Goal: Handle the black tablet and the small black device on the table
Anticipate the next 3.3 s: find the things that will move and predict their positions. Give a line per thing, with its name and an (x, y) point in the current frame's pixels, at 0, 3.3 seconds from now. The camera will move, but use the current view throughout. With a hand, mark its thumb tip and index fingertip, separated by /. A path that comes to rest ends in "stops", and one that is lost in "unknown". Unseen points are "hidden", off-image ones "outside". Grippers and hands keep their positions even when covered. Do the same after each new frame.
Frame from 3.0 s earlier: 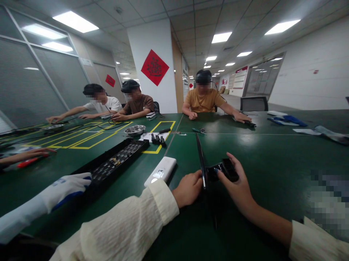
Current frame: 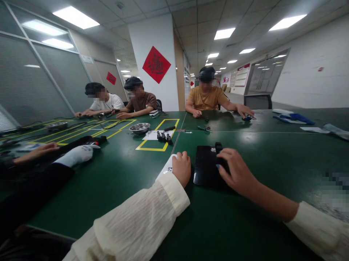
small black device: (219, 149) (292, 99)
right hand: (216, 167)/(213, 156) (281, 109)/(281, 104)

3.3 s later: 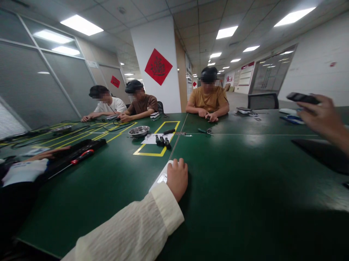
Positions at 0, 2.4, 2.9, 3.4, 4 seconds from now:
black glossy tablet: (323, 153) (323, 153) (300, 143) (285, 138) (239, 183)
small black device: (303, 99) (198, 183) stops

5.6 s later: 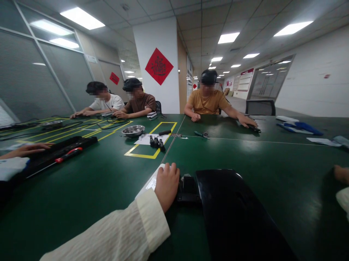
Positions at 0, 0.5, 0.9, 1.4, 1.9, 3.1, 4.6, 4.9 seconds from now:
black glossy tablet: (237, 214) (237, 214) (237, 214) (237, 214) (237, 214) (237, 214) (230, 218) (230, 217)
small black device: (189, 190) (189, 190) (189, 190) (188, 191) (200, 210) (245, 180) hidden hidden
left hand: (176, 175)/(176, 175) (176, 175)/(176, 175) (176, 175)/(176, 175) (177, 175)/(177, 174) (177, 175)/(177, 175) (176, 174)/(177, 175) (204, 190)/(211, 205) (203, 189)/(209, 199)

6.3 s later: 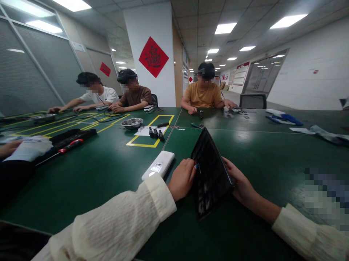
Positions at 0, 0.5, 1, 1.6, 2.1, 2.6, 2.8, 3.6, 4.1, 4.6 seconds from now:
black glossy tablet: (210, 174) (210, 175) (209, 174) (210, 178) (210, 179) (211, 181) (211, 182) (213, 181) (211, 182) (210, 181)
left hand: (197, 167)/(197, 172) (197, 166)/(196, 174) (199, 166)/(196, 178) (198, 169)/(196, 175) (198, 169)/(195, 180) (197, 172)/(196, 172) (197, 171)/(196, 174) (199, 170)/(197, 179) (197, 169)/(195, 172) (198, 170)/(196, 174)
right hand: (223, 169)/(217, 156) (223, 170)/(216, 156) (222, 169)/(218, 156) (224, 169)/(219, 156) (226, 169)/(221, 159) (225, 170)/(220, 160) (225, 170)/(220, 160) (225, 172)/(219, 161) (224, 173)/(218, 163) (223, 173)/(218, 164)

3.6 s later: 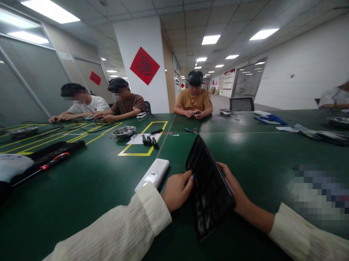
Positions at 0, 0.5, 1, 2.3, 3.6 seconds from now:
left hand: (194, 177)/(193, 186) (193, 176)/(191, 179) (193, 177)/(192, 181) (192, 175)/(192, 181) (191, 174)/(191, 175)
right hand: (220, 176)/(214, 165) (219, 178)/(213, 168) (218, 178)/(213, 169) (217, 179)/(212, 171) (213, 183)/(210, 172)

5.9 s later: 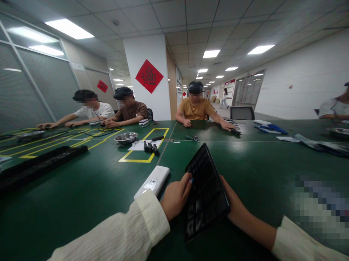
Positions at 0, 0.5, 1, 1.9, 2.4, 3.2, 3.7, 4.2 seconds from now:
left hand: (191, 182)/(191, 183) (192, 182)/(189, 187) (192, 182)/(189, 189) (191, 181)/(189, 192) (191, 184)/(190, 188) stops

